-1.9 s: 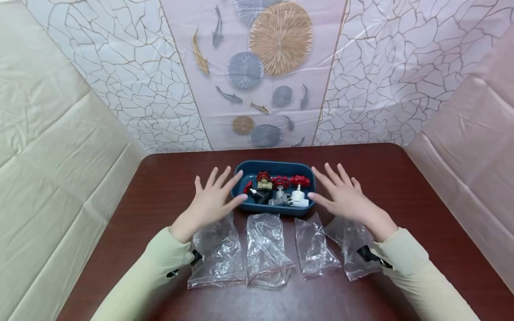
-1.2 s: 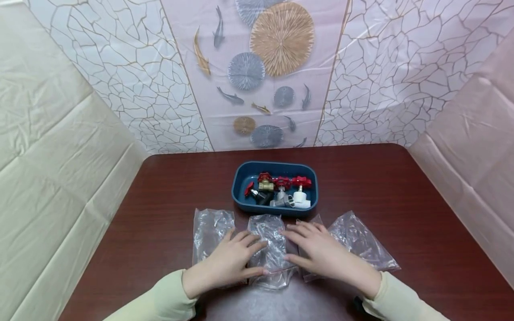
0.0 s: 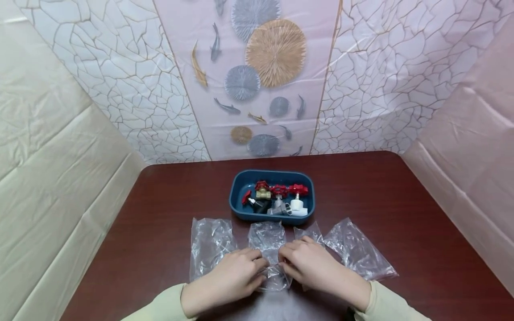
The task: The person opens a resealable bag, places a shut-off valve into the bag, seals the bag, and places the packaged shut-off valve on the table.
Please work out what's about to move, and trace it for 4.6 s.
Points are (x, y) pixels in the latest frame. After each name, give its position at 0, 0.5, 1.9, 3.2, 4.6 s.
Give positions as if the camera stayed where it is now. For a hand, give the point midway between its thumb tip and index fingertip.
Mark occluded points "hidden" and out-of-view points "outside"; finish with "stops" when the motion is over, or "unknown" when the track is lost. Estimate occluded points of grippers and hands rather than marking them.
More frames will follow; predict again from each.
clear resealable plastic bag: (269, 254) (266, 250) (252, 227) stops
left hand: (269, 271) (265, 252) (249, 204) (251, 211) (250, 212)
right hand: (287, 263) (281, 251) (266, 252) (262, 195) (264, 196)

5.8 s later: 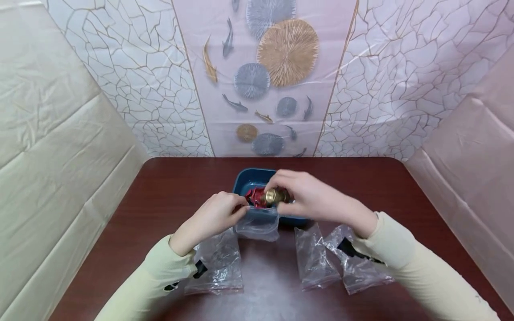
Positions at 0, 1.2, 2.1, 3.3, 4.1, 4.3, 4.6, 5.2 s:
clear resealable plastic bag: (257, 224) (260, 242) (264, 241) (266, 235) (269, 233) (269, 233) (267, 234) (251, 237)
brass valve with red handwheel: (270, 196) (263, 236) (263, 237) (264, 242) (269, 240) (269, 240) (268, 242) hidden
left hand: (253, 210) (265, 219) (263, 237) (252, 233) (252, 229) (252, 226) (258, 224) (254, 232)
right hand: (278, 199) (274, 235) (269, 231) (295, 232) (295, 228) (294, 223) (279, 225) (256, 232)

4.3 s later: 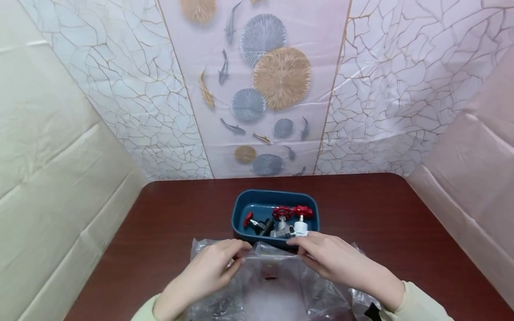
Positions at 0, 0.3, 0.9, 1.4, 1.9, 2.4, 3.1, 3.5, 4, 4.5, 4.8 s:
clear resealable plastic bag: (271, 260) (268, 261) (251, 266) (252, 266) (259, 257) (269, 262) (270, 262) (271, 262) (270, 261) (294, 260) (294, 260)
clear resealable plastic bag: (217, 292) (217, 292) (217, 292) (217, 292) (217, 292) (217, 292) (217, 292) (217, 292) (217, 292) (217, 292) (217, 273)
left hand: (252, 253) (258, 251) (254, 260) (253, 260) (252, 256) (246, 253) (245, 256) (245, 256) (250, 260) (223, 311) (224, 312)
right hand: (296, 249) (280, 252) (256, 260) (258, 258) (268, 255) (280, 252) (290, 254) (295, 256) (289, 250) (245, 310) (238, 295)

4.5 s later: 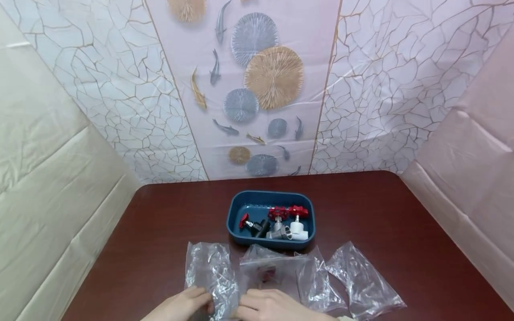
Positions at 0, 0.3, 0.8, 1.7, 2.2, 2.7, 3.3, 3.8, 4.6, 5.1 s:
clear resealable plastic bag: (211, 280) (210, 277) (207, 276) (213, 262) (213, 256) (207, 247) (205, 244) (203, 243) (208, 247) (215, 243)
left hand: (219, 315) (220, 316) (223, 316) (210, 261) (213, 245) (195, 226) (197, 223) (197, 225) (206, 230) (211, 230)
right hand: (241, 314) (235, 298) (232, 304) (220, 265) (220, 264) (223, 271) (226, 265) (291, 204) (277, 230) (276, 233)

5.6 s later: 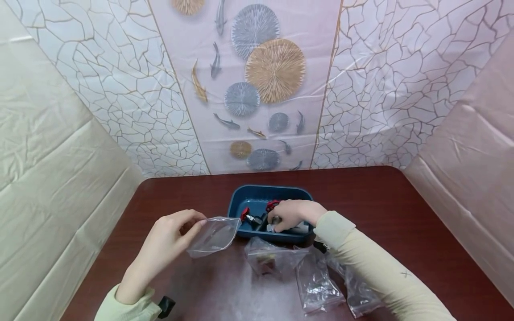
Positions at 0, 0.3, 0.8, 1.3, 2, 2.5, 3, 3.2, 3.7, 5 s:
clear resealable plastic bag: (214, 236) (210, 234) (210, 236) (215, 236) (221, 237) (222, 235) (205, 261) (200, 257) (214, 287) (217, 291)
silver valve with red handwheel: (275, 219) (276, 220) (274, 208) (276, 206) (277, 207) (260, 197) (220, 249) (220, 259) (216, 281) (216, 283)
left hand: (211, 223) (208, 221) (208, 223) (213, 223) (218, 225) (220, 223) (215, 235) (215, 236) (229, 253) (231, 261)
right hand: (276, 226) (274, 221) (275, 200) (278, 194) (278, 205) (265, 195) (230, 247) (227, 259) (221, 276) (224, 281)

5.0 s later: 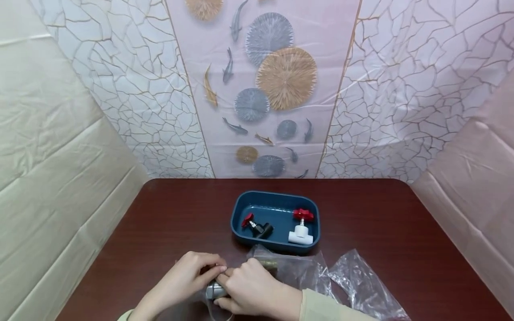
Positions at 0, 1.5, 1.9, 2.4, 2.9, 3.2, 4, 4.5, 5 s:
clear resealable plastic bag: (217, 299) (214, 285) (221, 283) (225, 278) (226, 278) (228, 281) (229, 282) (226, 276) (224, 274)
silver valve with red handwheel: (216, 291) (219, 288) (223, 281) (227, 277) (228, 276) (230, 278) (232, 280) (227, 278) (225, 276)
left hand: (233, 268) (213, 276) (215, 274) (212, 263) (220, 270) (217, 265) (213, 271) (203, 264) (201, 253)
right hand: (225, 289) (237, 276) (242, 267) (251, 254) (253, 255) (250, 259) (250, 266) (256, 257) (254, 252)

